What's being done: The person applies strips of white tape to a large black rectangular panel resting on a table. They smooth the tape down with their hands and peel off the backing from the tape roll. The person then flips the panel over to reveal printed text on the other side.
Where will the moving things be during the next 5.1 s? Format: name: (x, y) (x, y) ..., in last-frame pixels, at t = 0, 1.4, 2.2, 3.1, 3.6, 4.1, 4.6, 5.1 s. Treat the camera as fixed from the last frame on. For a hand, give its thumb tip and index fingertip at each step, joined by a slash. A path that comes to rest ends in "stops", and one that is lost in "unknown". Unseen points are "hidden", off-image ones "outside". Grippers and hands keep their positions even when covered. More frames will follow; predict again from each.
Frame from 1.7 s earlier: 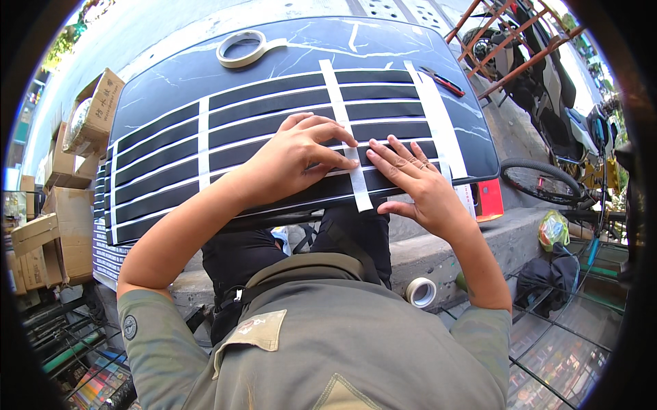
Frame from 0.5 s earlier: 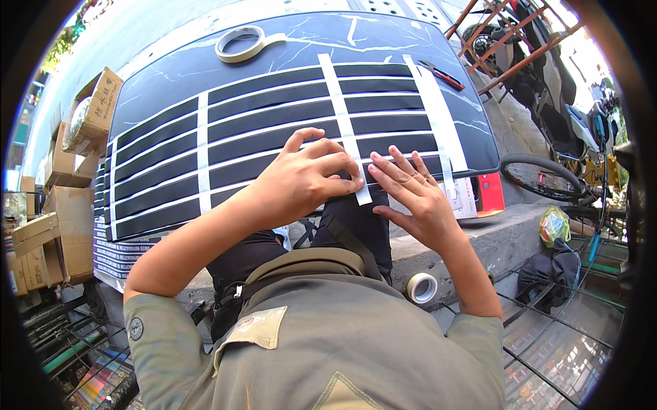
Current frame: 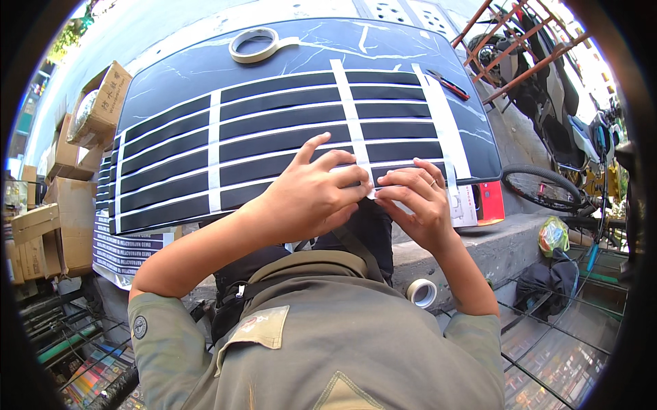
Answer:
left hand: (347, 205)/(364, 190) (367, 168)/(360, 159) (397, 89)/(405, 85) (397, 81)/(416, 76) (387, 85)/(409, 79) (386, 83)/(408, 78) (387, 84)/(411, 80) (394, 88)/(418, 85)
right hand: (379, 201)/(381, 196) (445, 120)/(441, 108) (436, 99)/(426, 86) (438, 99)/(426, 84) (427, 100)/(419, 88) (424, 99)/(414, 86) (426, 99)/(417, 87) (436, 99)/(427, 85)

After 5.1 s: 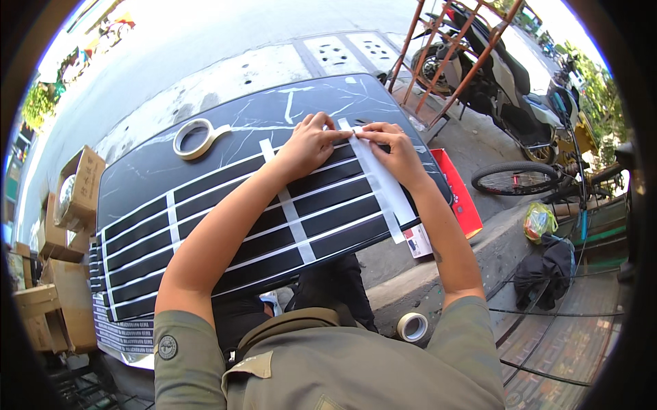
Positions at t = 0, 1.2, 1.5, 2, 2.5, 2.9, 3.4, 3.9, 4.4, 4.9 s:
left hand: (330, 146)/(351, 137) (344, 161)/(345, 151) (345, 160)/(348, 157) (343, 158)/(350, 153) (345, 158)/(349, 155) (345, 157)/(349, 154) (344, 157)/(357, 148) (346, 154)/(357, 128) (349, 163)/(360, 159) (353, 175)/(360, 158)

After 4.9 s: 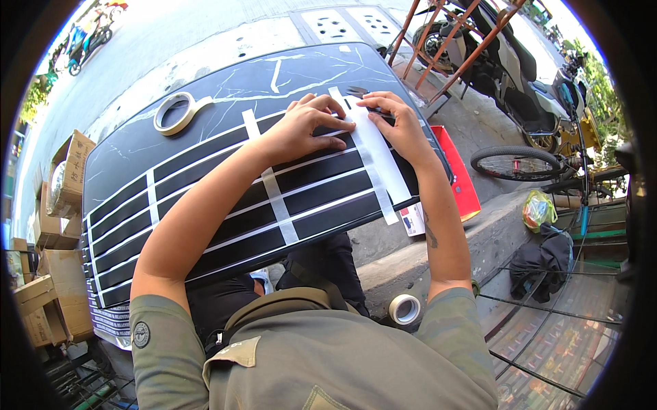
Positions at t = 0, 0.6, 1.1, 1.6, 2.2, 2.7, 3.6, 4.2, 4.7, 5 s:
left hand: (344, 148)/(352, 130) (344, 146)/(353, 131) (345, 147)/(362, 146) (349, 163)/(358, 146) (340, 163)/(359, 156) (344, 161)/(359, 151) (347, 165)/(367, 158) (361, 177)/(365, 159) (358, 178)/(372, 174) (356, 179)/(373, 180)

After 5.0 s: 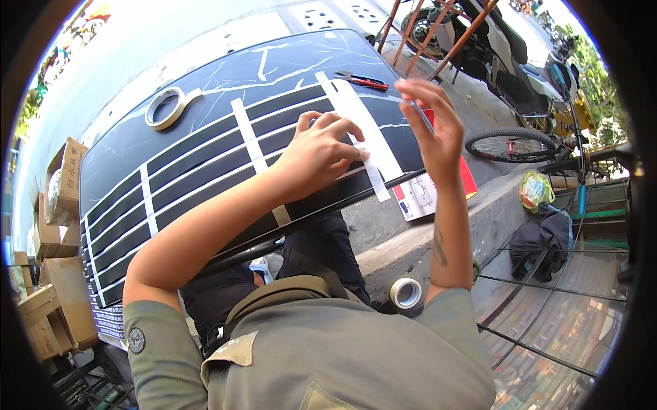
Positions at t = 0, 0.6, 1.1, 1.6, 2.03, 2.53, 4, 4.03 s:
left hand: (347, 160)/(364, 161) (360, 180)/(364, 163) (362, 182)/(366, 163) (363, 182)/(366, 169) (356, 179)/(363, 170) (367, 192)/(373, 164) (352, 169)/(374, 142) (349, 169)/(371, 141)
right hand: (400, 109)/(399, 90) (391, 189)/(385, 176) (391, 189)/(386, 178) (389, 193)/(384, 182) (388, 194)/(381, 184) (389, 187)/(385, 182) (388, 169)/(390, 172) (384, 169)/(386, 170)

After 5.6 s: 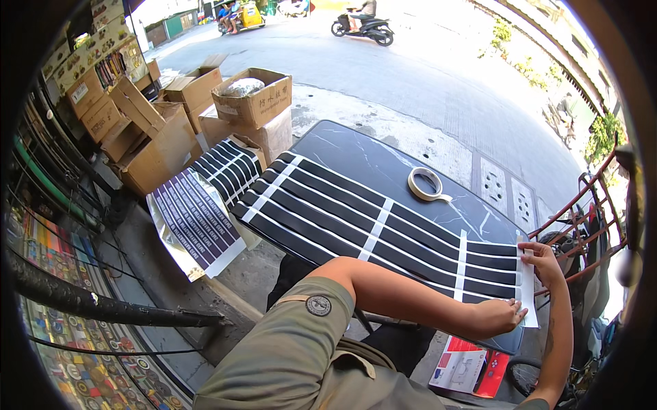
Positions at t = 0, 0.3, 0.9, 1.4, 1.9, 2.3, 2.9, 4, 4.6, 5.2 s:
black striped sheet with white tape bands: (395, 238) (399, 243) (423, 241) (423, 241) (417, 241) (407, 245) stops
left hand: (502, 322)/(524, 306) (499, 321)/(520, 307) (489, 308)/(516, 307) (489, 308)/(515, 309) (487, 311)/(514, 311) (480, 318)/(502, 318) (475, 321)/(498, 320) (470, 330)/(492, 326) stops
right hand: (521, 260)/(519, 246) (521, 255)/(515, 244) (504, 238)/(503, 235) (503, 237)/(502, 236) (473, 242)/(486, 244) (445, 221)/(448, 206) (446, 230)/(443, 226) (453, 232)/(453, 227) stops

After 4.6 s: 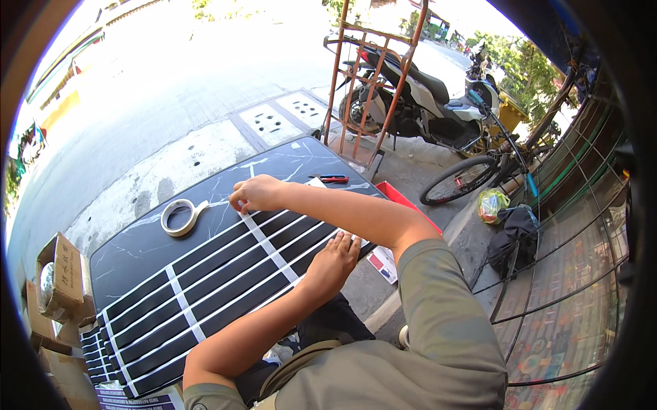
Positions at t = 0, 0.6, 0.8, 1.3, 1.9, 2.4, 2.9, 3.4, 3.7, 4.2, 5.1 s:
black striped sheet with white tape bands: (218, 272) (218, 272) (218, 272) (218, 272) (218, 272) (220, 285) (210, 299) (223, 270) (209, 290) (137, 328) (98, 346)
left hand: (343, 259)/(356, 234) (346, 259)/(356, 235) (350, 259)/(359, 234) (360, 252)/(364, 228) (243, 209)/(225, 203) (244, 210)/(232, 196) (226, 235)/(207, 212) (140, 403)/(167, 381) (117, 389)/(120, 363) (71, 354)/(66, 351) (100, 382)/(105, 367)
right hand: (244, 216)/(241, 212) (246, 215)/(242, 214) (248, 214)/(244, 211) (247, 206)/(247, 206) (245, 198)/(242, 196) (249, 195)/(245, 186) (255, 203)/(256, 199) (321, 192)/(335, 168) (341, 209)/(350, 174) (327, 173)/(316, 166) (72, 318)/(69, 308)

